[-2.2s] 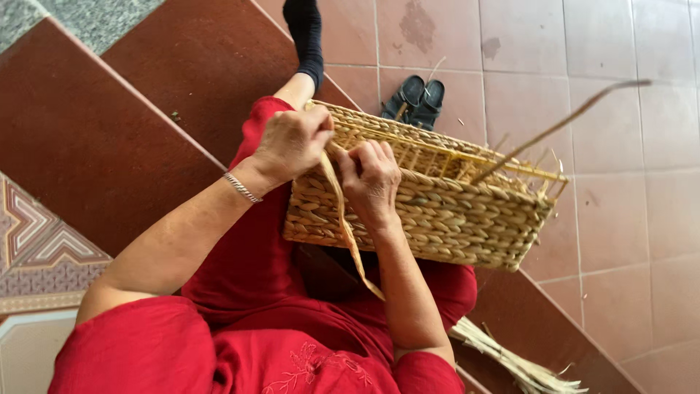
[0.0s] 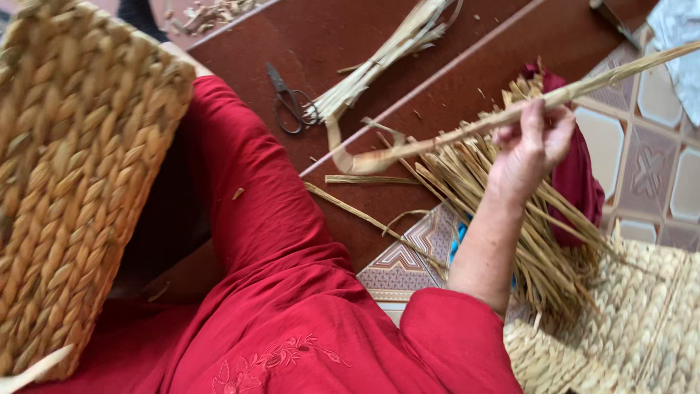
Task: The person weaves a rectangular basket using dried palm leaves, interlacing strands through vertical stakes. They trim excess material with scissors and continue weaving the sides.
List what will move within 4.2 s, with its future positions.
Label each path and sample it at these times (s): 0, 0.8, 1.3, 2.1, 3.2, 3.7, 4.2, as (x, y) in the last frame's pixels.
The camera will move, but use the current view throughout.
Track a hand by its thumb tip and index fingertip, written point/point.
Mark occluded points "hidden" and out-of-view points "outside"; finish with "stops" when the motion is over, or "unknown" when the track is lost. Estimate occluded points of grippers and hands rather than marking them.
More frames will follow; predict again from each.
rectangular woven basket: (77, 186) outside outside (30, 168) (55, 155) (74, 136) (92, 131)
dried palm leaf strand: (33, 370) (8, 369) outside outside outside outside (2, 278)
dried palm leaf strand: (509, 115) (234, 212) (54, 189) outside outside outside (8, 201)
left hand: (73, 301)/(22, 279) (201, 244)/(198, 246) outside outside outside outside outside
right hand: (539, 100)/(539, 105) (272, 172)/(271, 174) (59, 182)/(51, 180) outside outside outside outside/(12, 207)

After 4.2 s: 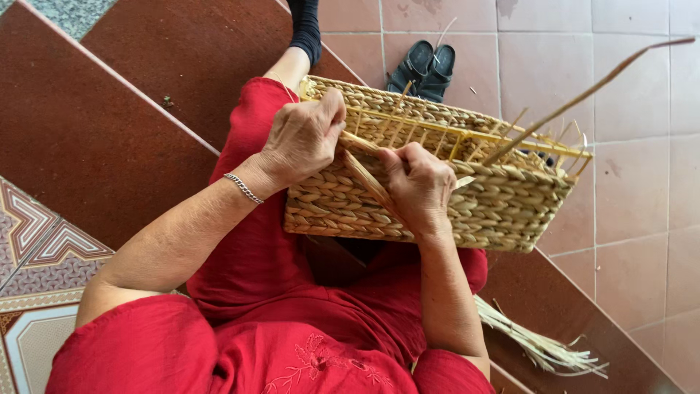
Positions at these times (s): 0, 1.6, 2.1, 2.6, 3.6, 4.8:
rectangular woven basket: (432, 170) (353, 153) (353, 153) (353, 153) (426, 166) (427, 166)
dried palm leaf strand: (410, 164) hidden hidden hidden (384, 192) (376, 179)
dried palm leaf strand: hidden (397, 374) (397, 370) (431, 340) (480, 204) (458, 168)
right hand: (383, 150)/(397, 159) (462, 375)/(468, 378) (408, 334)/(414, 333) (439, 349)/(445, 346) (402, 158)/(403, 153) (369, 189)/(386, 169)

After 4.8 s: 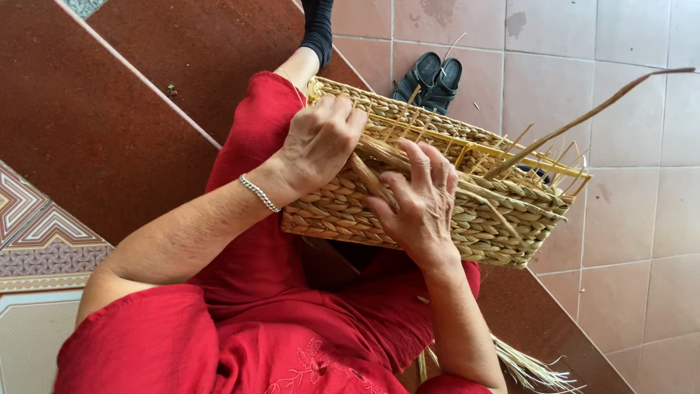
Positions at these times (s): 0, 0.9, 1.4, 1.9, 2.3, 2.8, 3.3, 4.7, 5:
dried palm leaf strand: (459, 184) (463, 170) (443, 194) (467, 194) (467, 205) hidden hidden hidden hidden
left hand: (353, 123)/(357, 112) (365, 144)/(373, 124) (366, 121)/(370, 111) (378, 134)/(375, 137) (360, 155)/(387, 137) (380, 169)/(374, 148) (370, 150)/(367, 150) (379, 131)/(375, 128) (372, 121)/(379, 106)
right hand: (370, 197)/(389, 179) (402, 145)/(414, 140) (387, 154)/(402, 156) (391, 185)/(403, 176) (392, 193)/(402, 170) (414, 148)/(414, 138) (387, 141)/(413, 145) (407, 170)/(418, 170) (417, 150)/(434, 157)

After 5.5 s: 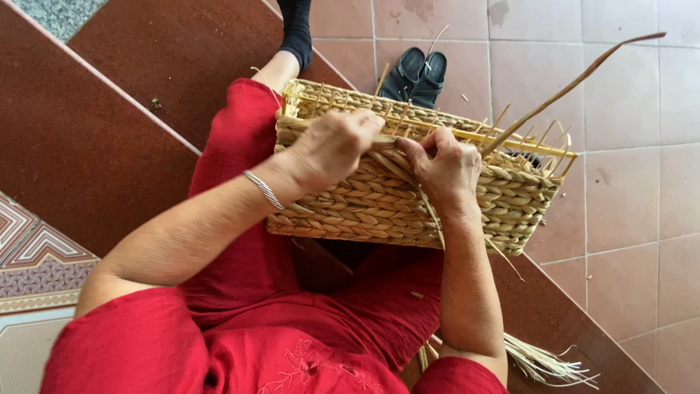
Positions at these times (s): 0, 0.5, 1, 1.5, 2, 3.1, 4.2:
left hand: (362, 133)/(374, 129) (369, 157)/(379, 140) (371, 145)/(373, 140) (377, 131)/(385, 109) (380, 147)/(391, 140) (375, 149)/(374, 149) (380, 162)/(399, 144)
right hand: (400, 141)/(422, 151) (408, 145)/(429, 150) (397, 145)/(421, 151) (403, 160)/(416, 171) (402, 185)/(407, 168) (392, 148)/(414, 156) (420, 173)/(429, 175)

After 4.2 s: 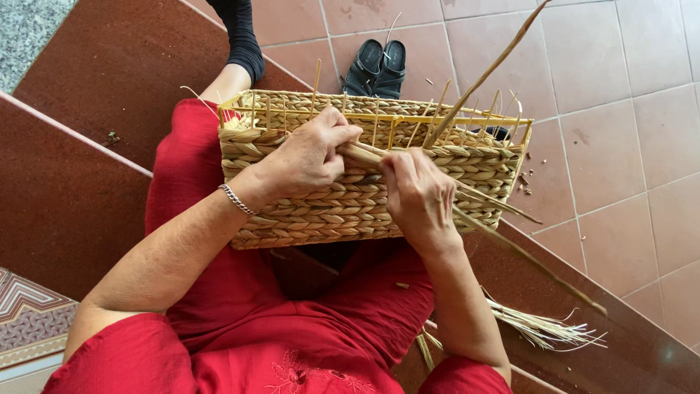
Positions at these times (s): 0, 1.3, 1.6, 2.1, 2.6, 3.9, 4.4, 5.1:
rectangular woven basket: (370, 170) (372, 167) (375, 165) (333, 160) (315, 164) (310, 163) stops
left hand: (340, 158)/(356, 138) (353, 124)/(354, 116) (225, 138)/(205, 110) (201, 110)/(181, 84) (197, 104)/(183, 82) (316, 135)/(315, 138) (307, 176)/(331, 142) (304, 153)/(308, 147)
right hand: (380, 163)/(388, 164) (406, 155)/(434, 167) (480, 175)/(501, 183) (452, 189)/(466, 211) (440, 206)/(456, 225) (322, 205)/(339, 186) (338, 160)/(334, 148) (338, 146)/(353, 146)

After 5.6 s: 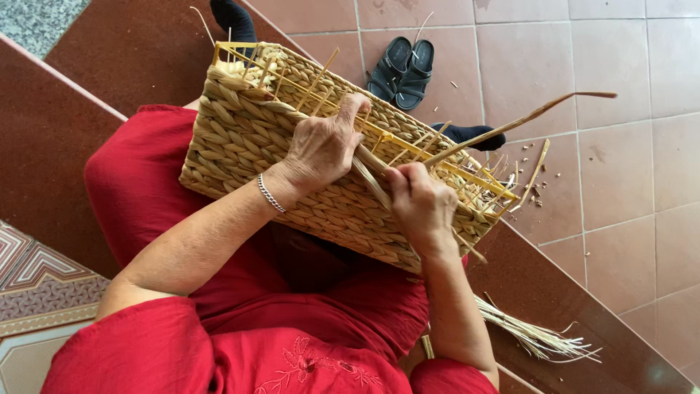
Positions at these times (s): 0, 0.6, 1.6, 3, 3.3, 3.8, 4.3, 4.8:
rectangular woven basket: (341, 159) (340, 157) (340, 169) (336, 175) (338, 168) (342, 160) (341, 163) (331, 166)
left hand: (359, 131)/(361, 109) (366, 136)/(384, 115) (366, 123)/(367, 122) (369, 123)/(341, 132) (383, 146)/(378, 149) (392, 156)/(394, 165) (371, 15)/(367, 30) (348, 156)/(368, 138)
right hand: (389, 169)/(399, 178) (402, 231)/(414, 226) (367, 167)/(367, 155) (349, 175)/(353, 153) (353, 179)/(353, 158) (392, 175)/(407, 156) (402, 172)/(400, 173) (396, 158)/(396, 165)

